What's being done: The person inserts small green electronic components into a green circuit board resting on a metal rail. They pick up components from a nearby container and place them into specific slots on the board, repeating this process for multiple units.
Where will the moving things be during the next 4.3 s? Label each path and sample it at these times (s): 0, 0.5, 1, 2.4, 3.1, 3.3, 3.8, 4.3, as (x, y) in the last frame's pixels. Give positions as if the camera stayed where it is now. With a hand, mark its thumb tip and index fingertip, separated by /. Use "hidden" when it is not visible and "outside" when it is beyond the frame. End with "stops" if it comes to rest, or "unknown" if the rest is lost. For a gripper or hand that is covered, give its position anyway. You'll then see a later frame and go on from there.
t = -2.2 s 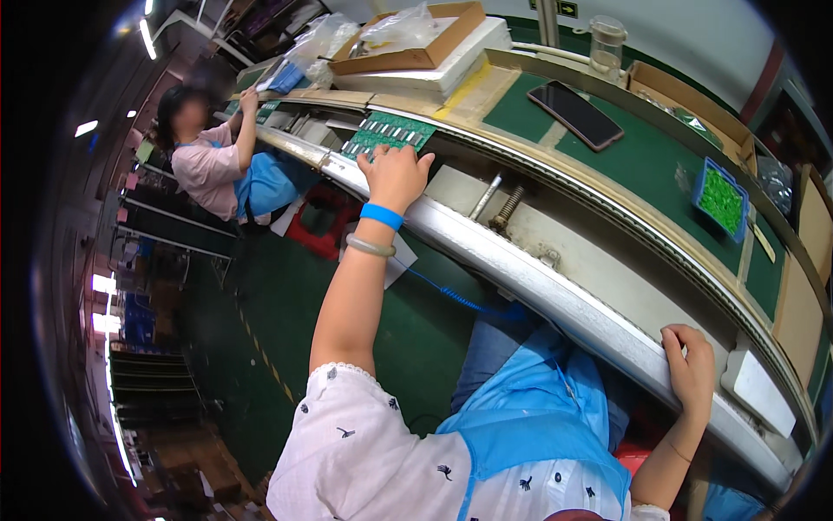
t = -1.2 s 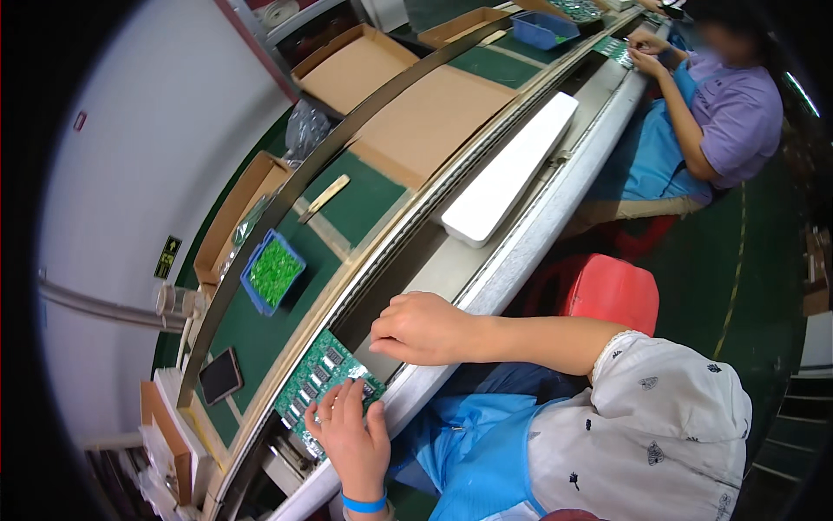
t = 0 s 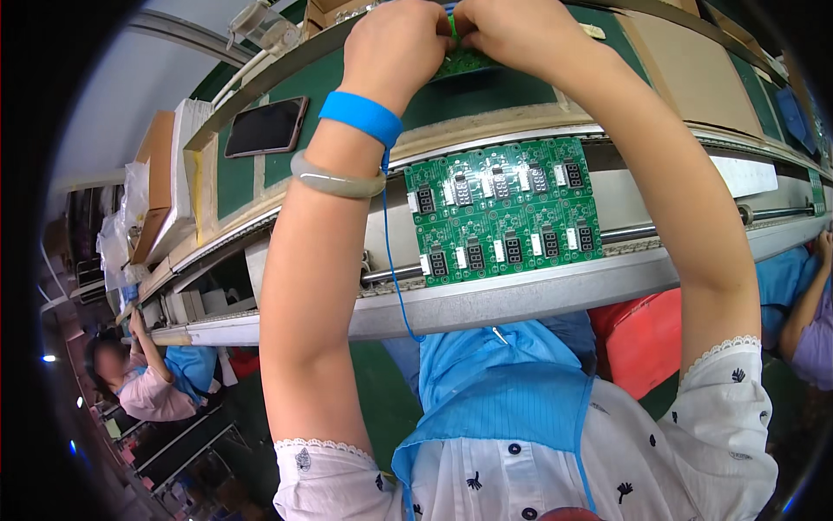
small green component: hidden hidden (475, 122) (478, 168) (471, 174) (471, 175) (473, 171) (466, 176)
left hand: (444, 37)/(434, 31) (430, 20)/(426, 17) (414, 113)/(427, 97) (416, 162)/(419, 153) (421, 166)/(427, 159) stops
right hand: (479, 26)/(485, 25) (467, 11)/(472, 5) (482, 117)/(467, 104) (504, 171)/(466, 155) (495, 176)/(460, 167) (496, 177)/(461, 168) (498, 171)/(464, 162) (485, 174)/(463, 162)

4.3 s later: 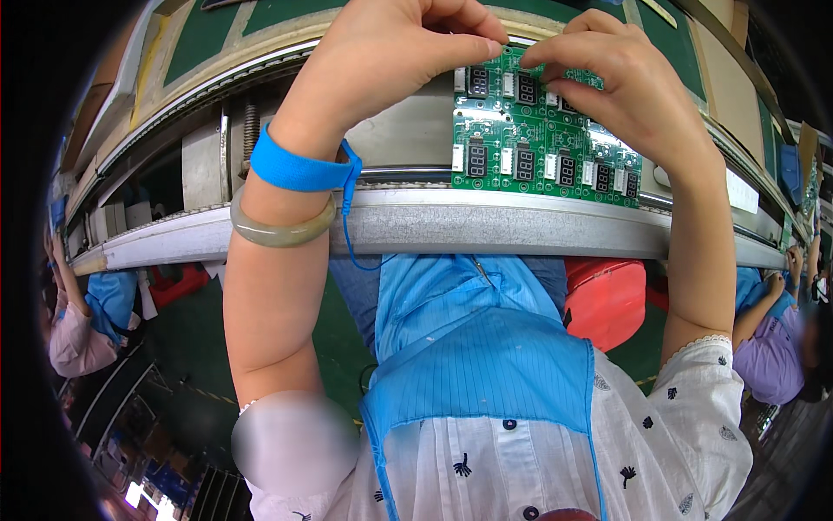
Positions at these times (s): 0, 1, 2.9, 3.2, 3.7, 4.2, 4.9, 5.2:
small green component: (538, 74) (550, 89) stops
small green component: (502, 48) (498, 80) (500, 80) stops
small green component: hidden hidden hidden hidden hidden hidden (623, 23) (599, 45)
left hand: (492, 44)/(490, 42) (475, 72)/(477, 61) (478, 72)/(479, 58) (487, 35)/(489, 28) outside outside (623, 18)/(612, 10) (597, 38)/(590, 30)
right hand: (557, 81)/(536, 60) (586, 57)/(576, 31) outside outside outside outside (650, 82)/(635, 67) (645, 83)/(632, 62)

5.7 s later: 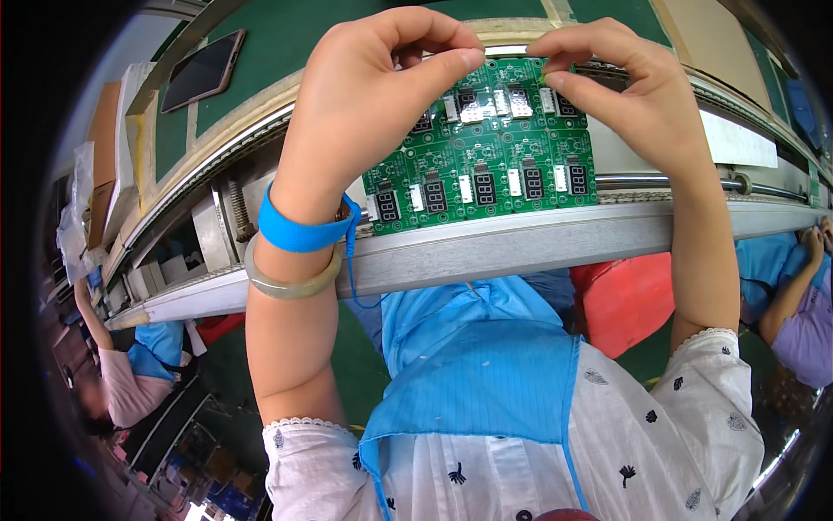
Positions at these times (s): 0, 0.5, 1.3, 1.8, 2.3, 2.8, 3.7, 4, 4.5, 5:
small green component: (541, 68) (534, 85) (535, 86) (540, 101) stops
small green component: (483, 55) (480, 68) (487, 75) (494, 89) (496, 95) (495, 98) (493, 97) (492, 98) (496, 99) (504, 99)
left hand: (464, 58)/(459, 57) (474, 61)/(464, 58) (480, 74)/(473, 65) (478, 85)/(474, 82) (480, 93)/(478, 88) (477, 90)/(481, 81) (475, 93)/(477, 87) (473, 91)/(475, 88) (475, 94)/(471, 89) (484, 92)/(478, 81)
right hand: (558, 77)/(540, 50) (561, 95)/(535, 70) (564, 92)/(523, 59) (568, 81)/(546, 44) (575, 79)/(551, 36) (575, 73)/(555, 39) (576, 69)/(557, 38) (583, 73)/(565, 38) (582, 49)/(567, 18) outside

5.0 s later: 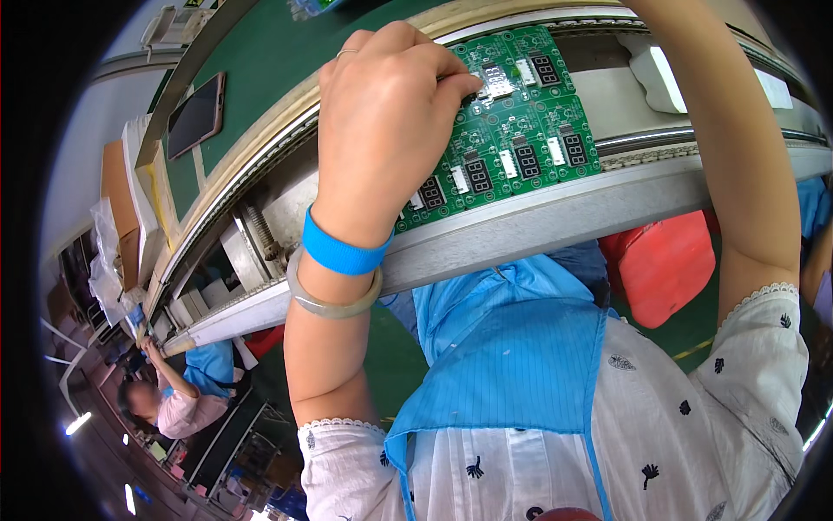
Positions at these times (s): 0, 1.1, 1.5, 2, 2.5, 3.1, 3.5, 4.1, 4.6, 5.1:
small green component: hidden hidden outside (565, 42) (559, 54) (553, 59) (557, 65) stops
small green component: hidden hidden hidden hidden hidden hidden (349, 86) (355, 114) (377, 125) (383, 118)
left hand: (459, 79)/(451, 70) outside outside outside outside outside (338, 96)/(339, 72) (345, 130)/(348, 102) (360, 138)/(366, 115) (368, 135)/(377, 101)
right hand: outside outside outside (583, 45)/(567, 30) (578, 60)/(560, 39) (577, 58)/(553, 29) outside outside outside outside

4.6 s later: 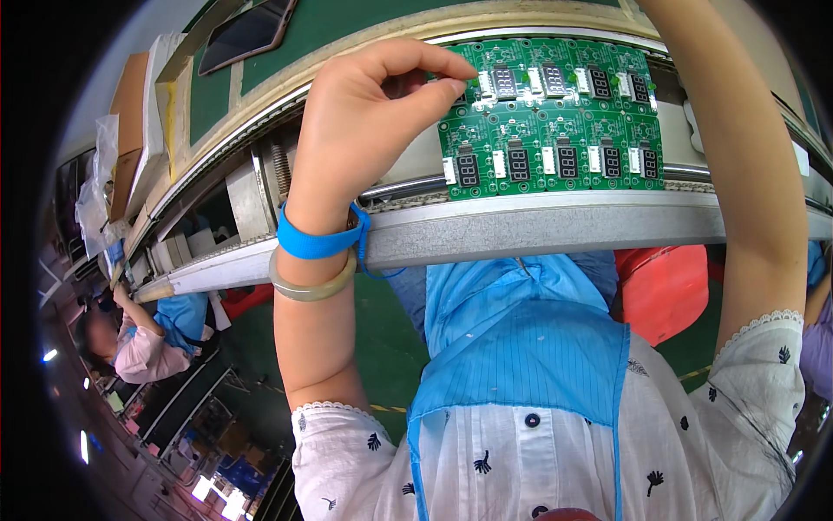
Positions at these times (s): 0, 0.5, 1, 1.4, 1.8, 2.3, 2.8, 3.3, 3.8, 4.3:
small green component: hidden hidden hidden hidden hidden hidden hidden (553, 15) (550, 41) (530, 84)
left hand: (448, 91)/(461, 70) (455, 92)/(476, 61) (464, 89)/(475, 60) (461, 89)/(465, 69) (459, 94)/(465, 71) (457, 91)/(465, 75) (455, 92)/(469, 77) (453, 94)/(465, 72) (462, 89)/(469, 68) (462, 85)/(473, 78)
right hand: outside outside outside outside outside outside outside (569, 16)/(552, 4) (573, 48)/(547, 24) (564, 83)/(517, 58)

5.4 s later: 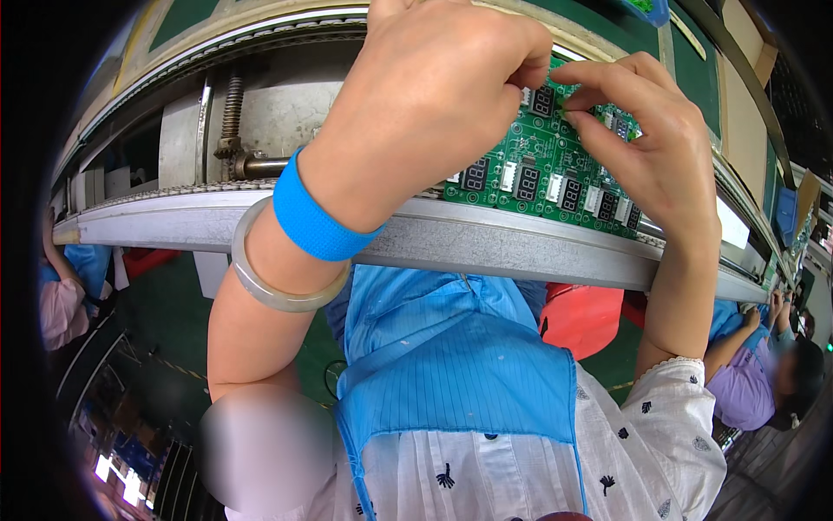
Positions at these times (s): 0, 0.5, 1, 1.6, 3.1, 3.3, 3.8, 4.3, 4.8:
left hand: (518, 79)/(527, 88) (510, 80)/(514, 90) (525, 79)/(527, 75) (513, 72)/(507, 71) (512, 44)/(504, 41) (514, 47)/(506, 43) (507, 46)/(501, 43) (507, 43)/(500, 40) (500, 46)/(491, 41)
right hand: (588, 120)/(561, 72) (588, 117)/(563, 79) (588, 118)/(566, 81) (589, 114)/(579, 87) (581, 116)/(583, 98) (582, 119)/(587, 103) (581, 117)/(582, 103) stops

